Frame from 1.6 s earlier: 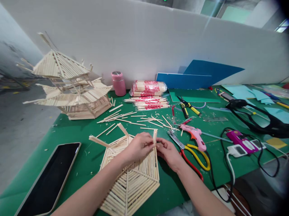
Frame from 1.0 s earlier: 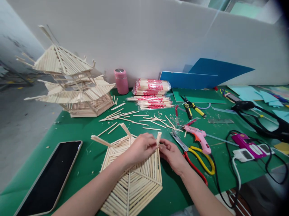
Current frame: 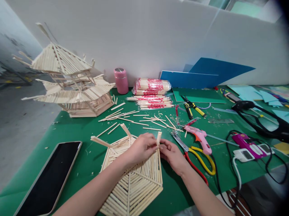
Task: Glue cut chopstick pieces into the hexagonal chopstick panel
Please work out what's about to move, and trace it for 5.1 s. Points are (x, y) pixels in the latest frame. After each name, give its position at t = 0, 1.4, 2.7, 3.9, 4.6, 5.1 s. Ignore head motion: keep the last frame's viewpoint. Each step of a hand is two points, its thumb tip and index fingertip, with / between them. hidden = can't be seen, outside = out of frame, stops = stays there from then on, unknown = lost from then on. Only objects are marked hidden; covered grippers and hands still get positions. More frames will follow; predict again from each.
left hand: (160, 147)/(161, 152) (160, 146)/(158, 153) (160, 147)/(160, 153) (160, 147)/(159, 153) (160, 147)/(164, 145) (161, 146)/(162, 151)

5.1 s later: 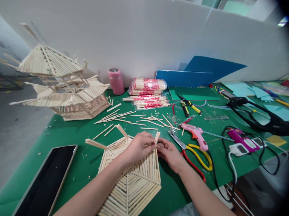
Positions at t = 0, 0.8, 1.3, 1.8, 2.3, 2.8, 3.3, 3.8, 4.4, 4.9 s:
left hand: (158, 145)/(159, 150) (157, 145)/(158, 151) (157, 145)/(158, 151) (157, 145)/(159, 151) (157, 145)/(159, 151) (132, 162)/(138, 155) (145, 160)/(146, 152) (154, 142)/(154, 145) (156, 143)/(156, 149) (156, 145)/(156, 146)

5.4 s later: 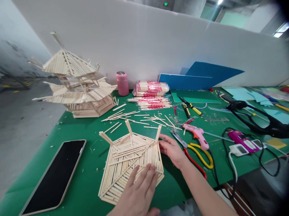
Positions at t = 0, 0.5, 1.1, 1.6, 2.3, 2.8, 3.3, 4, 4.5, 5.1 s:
hexagonal chopstick panel: (132, 164) (137, 161) (136, 160) (137, 157) stops
bunch of cut chopstick pieces: (128, 154) (128, 154) (128, 154) (136, 146) (137, 144) (136, 143) (136, 145) (153, 173) (149, 171) (149, 175)
left hand: (158, 208)/(160, 177) (154, 186)/(162, 172) (153, 183)/(156, 171) (134, 152)/(135, 154) (134, 151)/(135, 153) (132, 152)/(134, 154) (126, 153)/(131, 154) (161, 168)/(159, 178) (153, 161)/(156, 165) (156, 164)/(159, 170)
right hand: (159, 141)/(157, 136) (163, 141)/(161, 133) (171, 153)/(172, 143) (168, 157)/(168, 151) (169, 157)/(167, 152) (169, 156)/(167, 151) (169, 156)/(166, 151) (159, 160)/(154, 157) (156, 158)/(151, 159) (151, 161)/(148, 168)

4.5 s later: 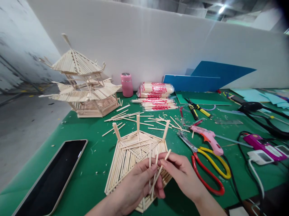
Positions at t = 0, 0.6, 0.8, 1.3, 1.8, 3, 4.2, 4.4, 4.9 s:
bunch of cut chopstick pieces: (155, 175) (156, 180) (156, 178) (157, 176) (159, 167) (156, 168) (154, 163) (151, 161) (151, 163)
left hand: (159, 165)/(162, 169) (162, 168)/(165, 176) (162, 169)/(165, 180) (163, 174)/(169, 190) (161, 172)/(169, 183) (161, 169)/(165, 182) (155, 163)/(159, 170) (154, 162)/(156, 168) (154, 165)/(155, 171)
right hand: (162, 160)/(156, 162) (157, 163)/(153, 172) (158, 160)/(156, 173) (156, 158)/(151, 162) (160, 147)/(156, 150) (155, 154)/(151, 162) (164, 176)/(156, 162) (154, 184)/(153, 164) (161, 177)/(157, 164)

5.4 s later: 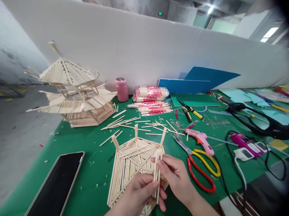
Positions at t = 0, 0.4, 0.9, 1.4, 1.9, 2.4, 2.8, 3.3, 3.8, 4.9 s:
bunch of cut chopstick pieces: (157, 175) (156, 174) (155, 174) (158, 171) (155, 175) (155, 175) (155, 173) (161, 161) (154, 177) (156, 175)
left hand: (161, 182)/(166, 197) (159, 180)/(166, 191) (160, 181)/(165, 196) (157, 176)/(167, 186) (156, 177)/(162, 186) (155, 177)/(162, 186) (156, 175)/(163, 186) (145, 164)/(147, 182) (151, 171)/(151, 190) (156, 161)/(160, 164)
right hand: (158, 162)/(160, 179) (157, 164)/(156, 179) (156, 166)/(160, 186) (157, 155)/(160, 168) (154, 155)/(159, 169) (155, 155)/(161, 168) (155, 154)/(158, 167) (162, 152)/(167, 164) (161, 174)/(153, 164) (159, 163)/(163, 177)

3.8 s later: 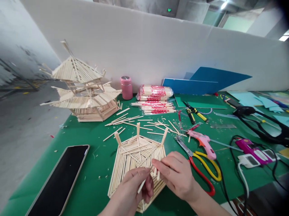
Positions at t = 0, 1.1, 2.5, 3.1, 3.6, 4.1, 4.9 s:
bunch of cut chopstick pieces: (153, 174) (155, 172) (157, 162) (157, 161) (158, 165) (154, 151) (158, 179)
left hand: (151, 168)/(149, 185) (156, 159)/(159, 162) (160, 162)/(159, 178) (159, 161)/(159, 176) (160, 163)/(159, 165) (163, 158)/(163, 149) (167, 178)/(170, 188)
right hand: (160, 171)/(152, 162) (158, 161)/(162, 174) (167, 155)/(156, 150) (166, 158)/(157, 149) (166, 153)/(163, 157) (174, 144)/(168, 145) (154, 168)/(152, 174)

